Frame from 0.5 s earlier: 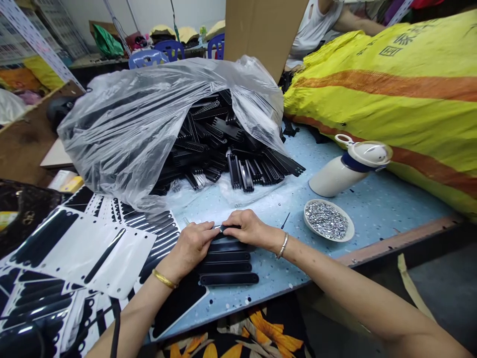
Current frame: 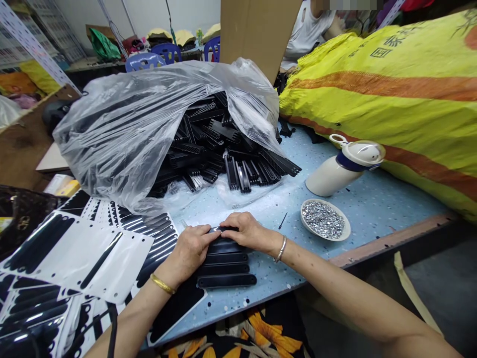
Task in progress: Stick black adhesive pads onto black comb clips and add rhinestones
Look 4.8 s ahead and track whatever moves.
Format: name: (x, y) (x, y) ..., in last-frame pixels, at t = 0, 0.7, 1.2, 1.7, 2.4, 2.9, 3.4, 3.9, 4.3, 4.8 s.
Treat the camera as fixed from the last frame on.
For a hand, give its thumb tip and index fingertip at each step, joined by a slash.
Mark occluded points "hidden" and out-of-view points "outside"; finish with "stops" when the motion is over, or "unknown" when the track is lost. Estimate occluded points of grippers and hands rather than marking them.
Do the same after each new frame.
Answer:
left hand: (207, 237)/(221, 232) (219, 237)/(222, 225) (221, 234)/(221, 233) (221, 233)/(220, 233) (222, 237)/(223, 221) (210, 238)/(214, 232) (211, 238)/(215, 233) (204, 229)/(210, 220) (195, 234)/(202, 224) (198, 238)/(205, 227)
right hand: (222, 233)/(217, 228) (235, 232)/(234, 223) (226, 224)/(233, 228) (227, 216)/(231, 223) (224, 220)/(232, 230) (216, 227)/(223, 231) (219, 214)/(225, 226) (208, 221)/(221, 230) (234, 214)/(238, 223) (230, 214)/(236, 225)

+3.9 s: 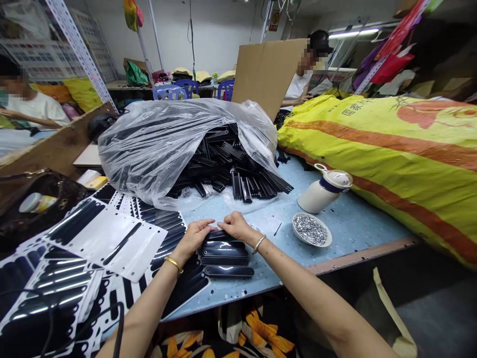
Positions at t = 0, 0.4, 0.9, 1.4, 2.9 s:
bunch of padded black comb clips: (226, 256) (226, 256) (226, 256) (226, 256) (226, 242)
left hand: (212, 226)/(217, 221) (205, 229)/(210, 224) (207, 234)/(212, 226) (210, 309)/(213, 302) (227, 242)/(222, 232)
right hand: (215, 222)/(225, 231) (238, 218)/(240, 226) (234, 218)/(238, 229) (222, 240)/(226, 234) (225, 246)/(226, 236)

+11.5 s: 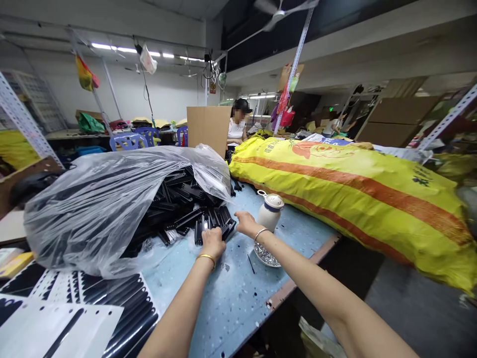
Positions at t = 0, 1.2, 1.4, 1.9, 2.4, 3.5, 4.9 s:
black perforated comb clip: (229, 230) (220, 292) (202, 304) (203, 297) (199, 316) stops
black perforated comb clip: (211, 225) (186, 276) (196, 285) (198, 292) (195, 307) stops
black perforated comb clip: hidden hidden hidden hidden hidden (218, 261) (212, 280)
left hand: (223, 242)/(222, 237) (187, 285)/(187, 284) (191, 292)/(193, 281) (186, 315)/(191, 299) (194, 309)/(193, 284) (173, 273)/(177, 265) (178, 276)/(178, 274)
right hand: (233, 224)/(232, 219) (233, 296)/(230, 291) (223, 303)/(217, 293) (212, 297)/(209, 280) (210, 265)/(213, 258) (229, 267)/(224, 258) (225, 282)/(224, 272)

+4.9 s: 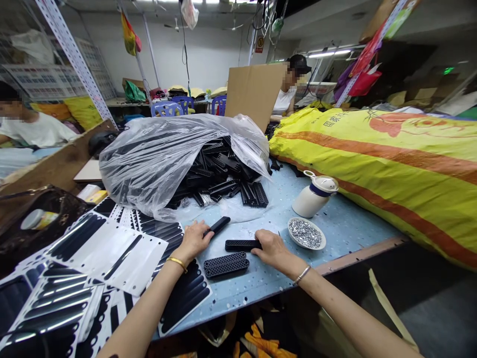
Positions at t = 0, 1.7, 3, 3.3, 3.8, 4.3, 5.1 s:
black perforated comb clip: (243, 245) (225, 252) stops
black perforated comb clip: (218, 227) (223, 244) stops
black perforated comb clip: hidden hidden (247, 193) (244, 213) (224, 223) (225, 234) (222, 240)
left hand: (211, 234)/(211, 233) (213, 247)/(217, 243) (211, 240)/(210, 235) (211, 234)/(207, 225) (219, 216)/(216, 216) (214, 229)/(217, 227) (204, 234)/(209, 232)

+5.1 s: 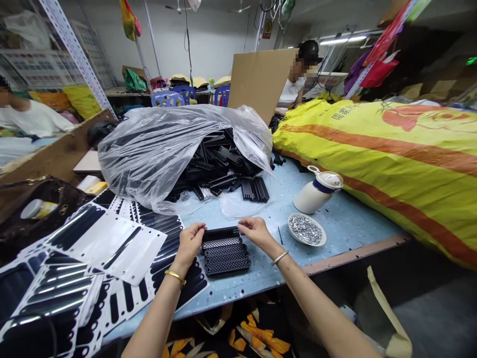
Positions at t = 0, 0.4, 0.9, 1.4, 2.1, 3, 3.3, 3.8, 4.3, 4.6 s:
left hand: (203, 228)/(208, 226) (202, 235)/(209, 226) (203, 231)/(209, 229) (206, 235)/(209, 229) (204, 235)/(208, 230) (200, 237)/(198, 230) (201, 236)/(199, 230) (194, 235)/(195, 228) (202, 238)/(205, 231) (204, 242)/(207, 231)
right hand: (237, 224)/(235, 226) (236, 230)/(230, 223) (236, 224)/(240, 235) (234, 223)/(229, 233) (239, 222)/(230, 231) (307, 233)/(307, 232) (307, 230)/(307, 234) (310, 221)/(310, 223) (224, 242)/(221, 245) (224, 243)/(219, 241)

